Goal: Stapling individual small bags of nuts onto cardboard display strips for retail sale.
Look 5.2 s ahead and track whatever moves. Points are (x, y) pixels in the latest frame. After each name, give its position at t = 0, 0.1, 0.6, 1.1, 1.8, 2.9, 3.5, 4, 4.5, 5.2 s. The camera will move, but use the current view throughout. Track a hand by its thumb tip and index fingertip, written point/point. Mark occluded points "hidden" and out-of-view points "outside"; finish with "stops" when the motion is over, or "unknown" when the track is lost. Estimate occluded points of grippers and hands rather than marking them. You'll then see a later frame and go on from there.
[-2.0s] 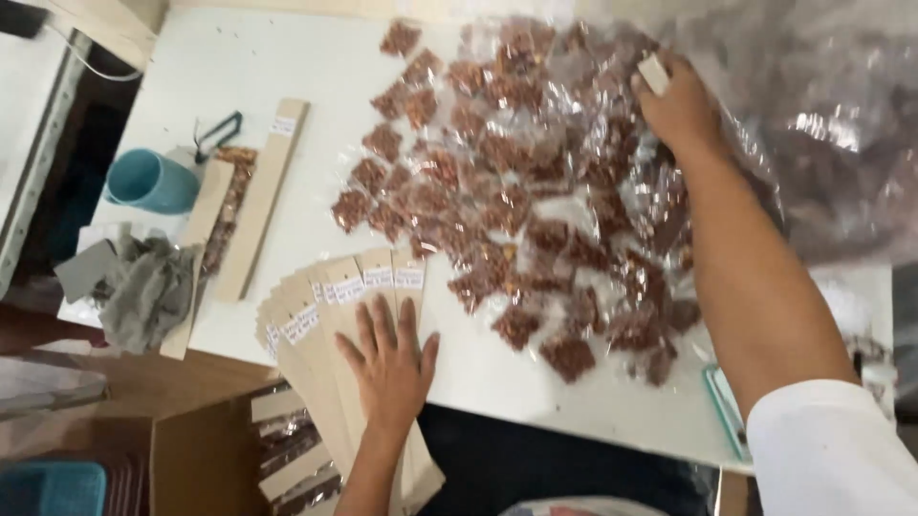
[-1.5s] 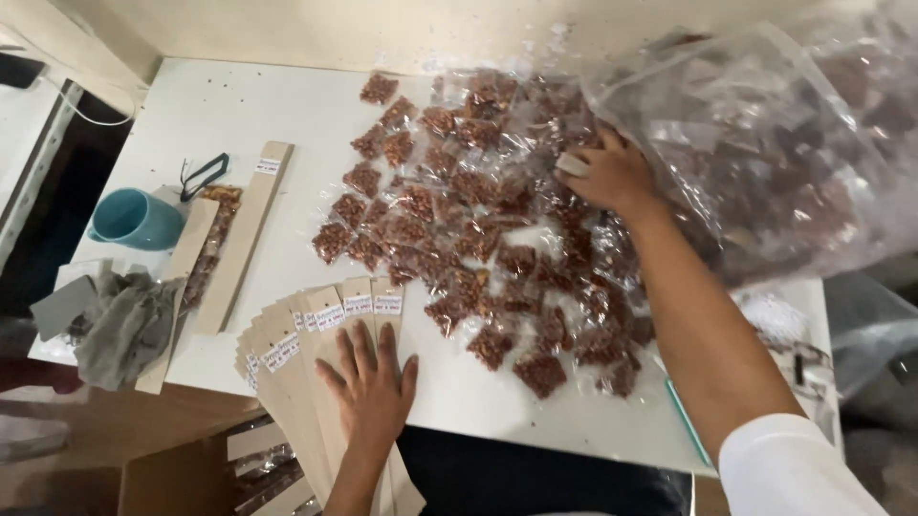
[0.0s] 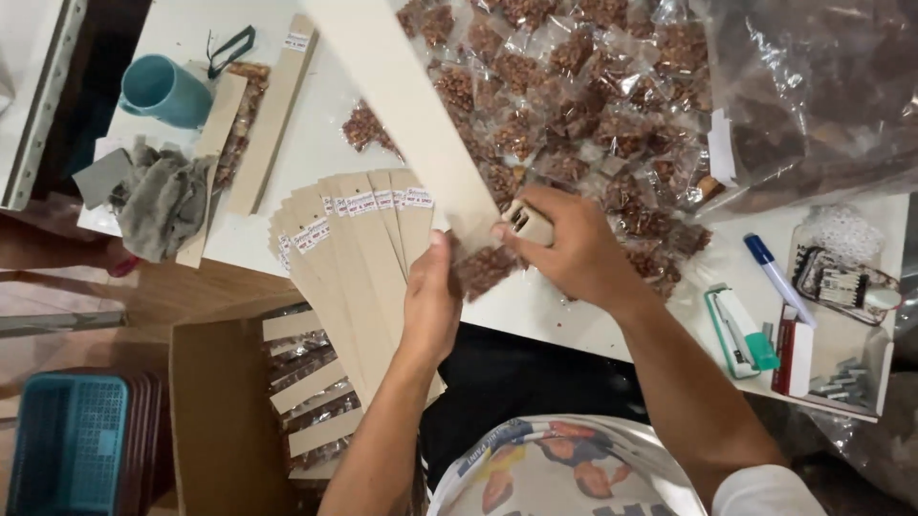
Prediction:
beige stapler: (528, 224) (533, 223) (553, 193) (525, 166) (597, 205) (557, 171) (533, 275) (536, 192) (592, 205) (519, 282)
labelled cardboard strip: (402, 100) (418, 110) (447, 117) (463, 103) (434, 128) (426, 118) (464, 126) (503, 132) (452, 146) (456, 154)
small bag of nuts: (488, 267) (498, 272) (500, 258) (497, 250) (480, 261) (500, 271) (494, 274) (502, 285) (509, 295) (518, 294)
small bag of nuts: hidden hidden hidden hidden (520, 249) (498, 257) (495, 254) (517, 272) (504, 282) hidden
left hand: (439, 227)/(486, 227) (482, 242)/(490, 218) (473, 217)/(491, 233) (476, 237)/(427, 190) (465, 232)/(475, 230) (473, 234)/(469, 225) (476, 225)/(485, 252) (515, 258)/(526, 273) (471, 239)/(464, 235) (472, 236)/(487, 246)
right hand: (493, 227)/(509, 233) (498, 227)/(513, 227) (509, 215)/(517, 180) (533, 121)/(485, 160) (543, 230)/(557, 219) (569, 176)/(576, 157) (518, 243)/(525, 243) (535, 152)/(502, 166) (549, 214)/(562, 213) (491, 264)/(496, 256)

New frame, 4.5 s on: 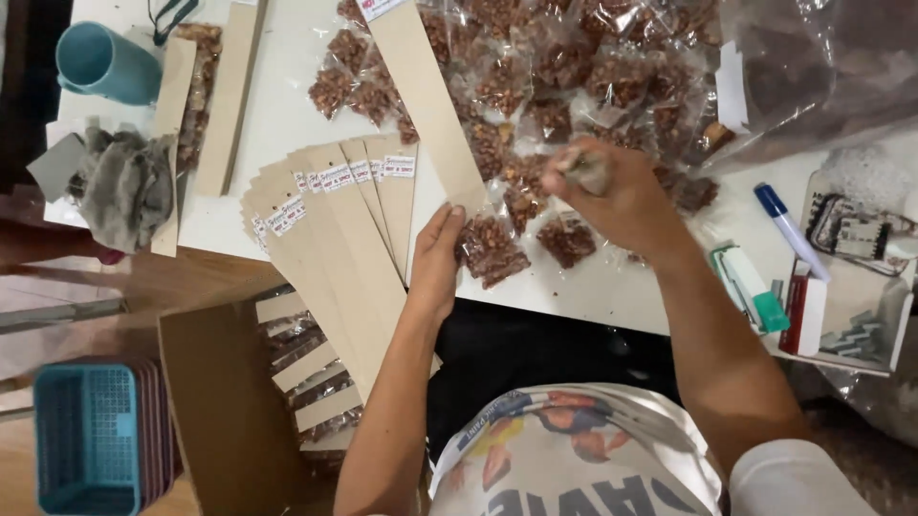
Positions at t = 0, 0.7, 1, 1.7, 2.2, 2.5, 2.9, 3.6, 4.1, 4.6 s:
beige stapler: (585, 169) (508, 257) (518, 152) (576, 157) (587, 163) (527, 161) (526, 132) (534, 152) (514, 121) (633, 124)
labelled cardboard strip: (430, 107) (434, 117) (477, 113) (461, 117) (460, 123) (477, 123) (489, 122) (465, 131) (485, 134) (471, 143)
small bag of nuts: (501, 268) (508, 269) (512, 269) (526, 272) (523, 277) (526, 284) (526, 277) (530, 285) (535, 287) (540, 297)
small bag of nuts: (495, 255) hidden hidden (520, 261) (517, 265) (521, 272) hidden hidden hidden hidden
small bag of nuts: hidden hidden hidden (538, 211) (503, 224) (512, 230) (515, 240) hidden hidden hidden
left hand: (456, 212)/(451, 206) (458, 208)/(475, 217) (482, 225)/(499, 250) (473, 196)/(473, 180) (466, 196)/(469, 187) (484, 187)/(506, 194) (497, 209)/(506, 243) (439, 183)/(470, 174) (492, 204)/(493, 245) (468, 173)/(454, 171)
right hand: (538, 182)/(552, 180) (477, 240)/(482, 230) (500, 106)/(472, 137) (549, 188)/(546, 166) (549, 184)/(551, 182) (500, 182)/(522, 160) (527, 85)/(494, 145) (513, 175)/(517, 175) (504, 80)/(474, 119) (586, 139)/(587, 145)

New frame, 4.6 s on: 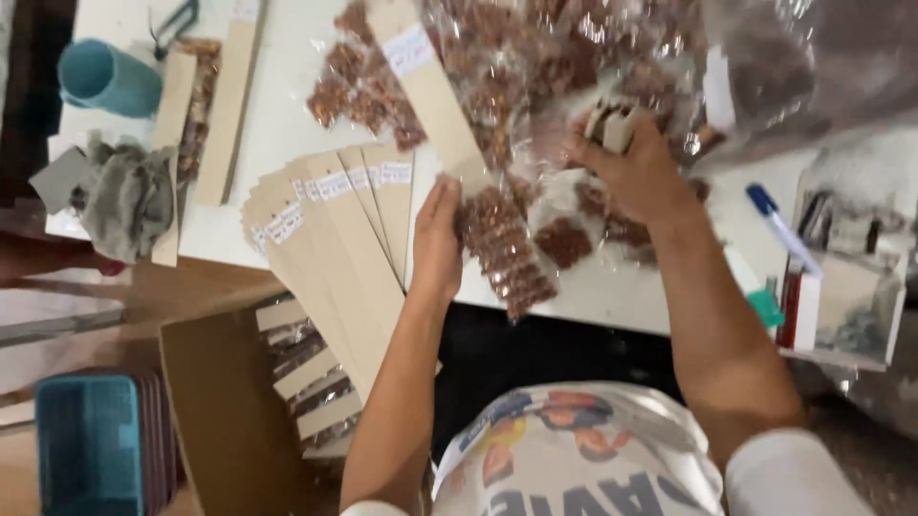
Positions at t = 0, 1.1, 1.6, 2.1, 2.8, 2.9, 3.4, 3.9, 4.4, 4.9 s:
beige stapler: (612, 126) (534, 95) (486, 117) (458, 104) (481, 118) (485, 80) (464, 114) (474, 108) (457, 92) (525, 136)
labelled cardboard strip: (456, 151) (447, 176) (461, 173) (451, 185) (473, 186) (474, 186) (469, 204) (479, 206) (488, 201) (303, 314)
small bag of nuts: (531, 298) (532, 314) (531, 321) (542, 315) (542, 328) (542, 328) (552, 332) (544, 333) (545, 335) hidden
left hand: (454, 179)/(442, 179) (436, 190)/(427, 181) (444, 177)/(470, 192) (437, 195)/(436, 236) (434, 170)/(454, 190) (438, 171)/(434, 216) (426, 185)/(424, 229) (381, 169)/(447, 158) (463, 189)/(469, 177) (204, 309)/(217, 307)
right hand: (568, 142)/(570, 148) (541, 97)/(540, 80) (462, 140)/(470, 131) (427, 102)/(434, 127) (457, 144)/(475, 126) (446, 95)/(458, 92) (452, 126)/(467, 97) (452, 133)/(460, 132) (457, 56)/(441, 120) (497, 125)/(502, 144)

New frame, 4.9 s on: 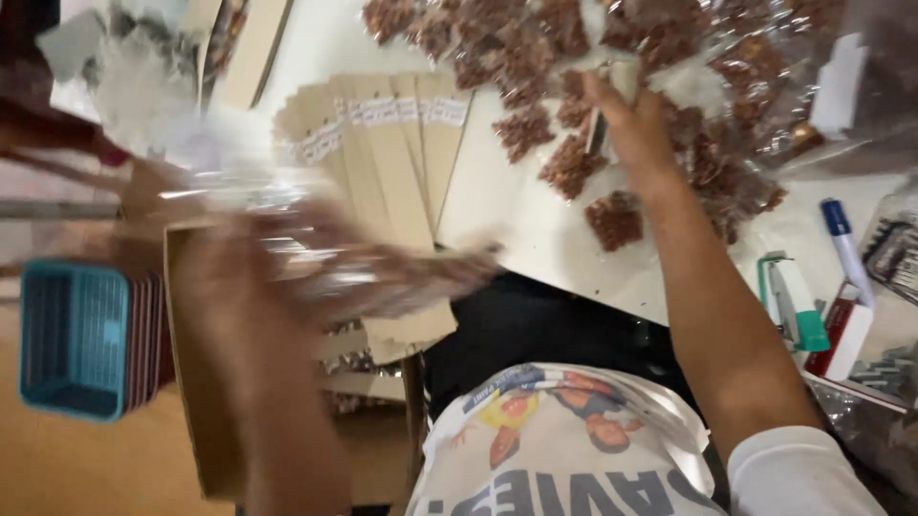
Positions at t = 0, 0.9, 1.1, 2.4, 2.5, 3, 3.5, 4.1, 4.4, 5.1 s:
beige stapler: (614, 97) hidden hidden (648, 133) (632, 143) (643, 183) (588, 196) (622, 115) (606, 138) (638, 178)
labelled cardboard strip: (330, 244) (310, 275) (305, 283) stops
labelled cardboard strip: hidden (399, 209) (399, 209) (399, 210) (404, 204) (404, 207) (496, 46) (519, 48) (555, 52) (463, 23)
small bag of nuts: hidden hidden hidden hidden hidden (634, 134) (537, 229) (562, 201) (558, 209) (526, 205)
left hand: (240, 218)/(254, 219) (235, 237)/(275, 227) (474, 267)/(442, 218) (451, 306)/(394, 273) (442, 305)/(393, 270) (406, 305)/(390, 305) (488, 185)/(531, 178) (537, 180)/(539, 164) (552, 213)/(540, 192) (506, 178)/(519, 164)

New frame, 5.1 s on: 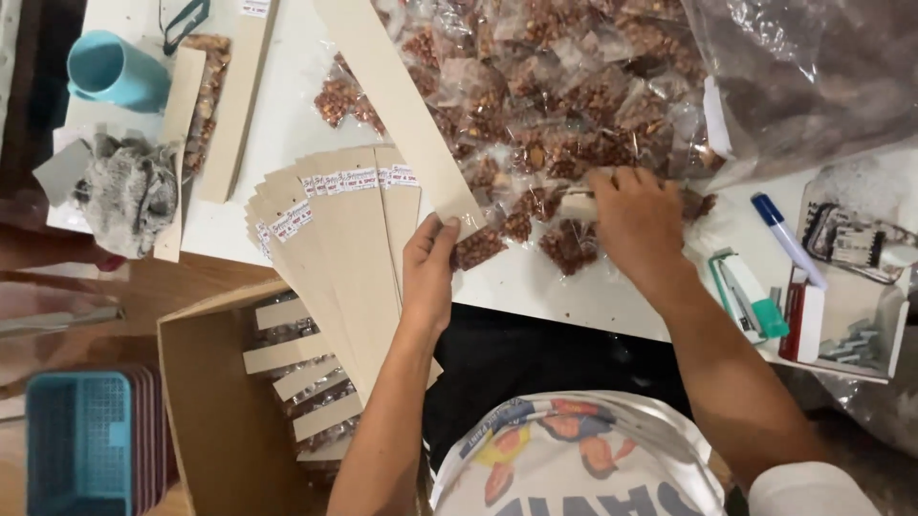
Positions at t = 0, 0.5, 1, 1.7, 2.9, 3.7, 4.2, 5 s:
beige stapler: (578, 205) (535, 195) (517, 180) (528, 195) (515, 206) (507, 208) (497, 191) (591, 197)
labelled cardboard strip: (397, 100) (458, 105) (478, 105) (439, 119) (418, 141) (399, 164) (438, 152) (445, 173)
small bag of nuts: (478, 247) (501, 262) (498, 267) (493, 273) (484, 295) (493, 303) (494, 302) (525, 306)
small bag of nuts: hidden (493, 239) (501, 244) (485, 257) (479, 283) hidden hidden hidden
small bag of nuts: hidden hidden hidden hidden hidden hidden (471, 250) (496, 251)
left hand: (454, 225)/(465, 211) (453, 213)/(490, 211) (493, 230)/(505, 255) (455, 222)/(456, 219) (437, 222)/(439, 216) (439, 245)/(454, 244) (421, 219)/(454, 215) (467, 221)/(455, 210)
right hand: (607, 222)/(597, 185) (518, 216)/(529, 200) (525, 119)/(476, 128) (500, 223)/(502, 206) (485, 239)/(500, 219) (495, 228)/(490, 186) (493, 194)/(497, 188) (621, 212)/(617, 175)

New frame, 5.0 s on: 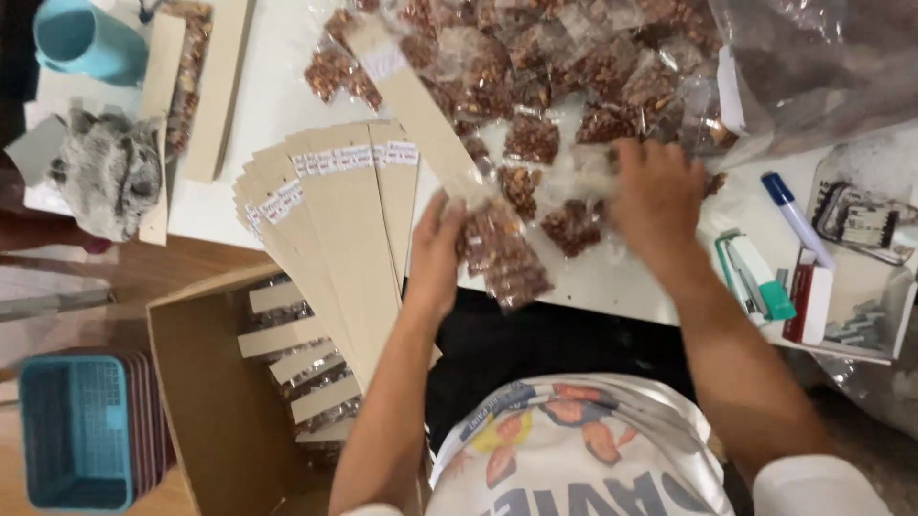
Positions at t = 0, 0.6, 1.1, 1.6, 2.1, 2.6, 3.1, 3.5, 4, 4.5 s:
beige stapler: (591, 175) (520, 144) (554, 149) (586, 163) (534, 97) (608, 191) (520, 127) (513, 94) (573, 80) (522, 101)
labelled cardboard strip: (438, 151) (463, 132) (496, 158) (457, 144) (478, 156) (455, 166) (481, 152) (481, 156) (467, 176) (484, 167)
small bag of nuts: (522, 290) (521, 299) (543, 295) (533, 300) (538, 311) (545, 309) (543, 308) (546, 306) (550, 313) (549, 313)
left hand: (461, 202)/(448, 190) (468, 201)/(490, 211) (495, 216)/(508, 238) (453, 196)/(454, 182) (476, 195)/(461, 241) (455, 186)/(471, 207) (453, 167)/(485, 149) (482, 186)/(497, 174) (449, 169)/(431, 160) (462, 146)/(483, 138)
right hand: (621, 190)/(618, 151) (490, 166)/(517, 149) (520, 139)/(516, 146) (559, 147)/(569, 170) (517, 85)/(495, 113) (644, 211)/(623, 149) (496, 149)/(510, 131) (508, 41)/(468, 92) (619, 80)/(602, 59) (482, 121)/(506, 128)

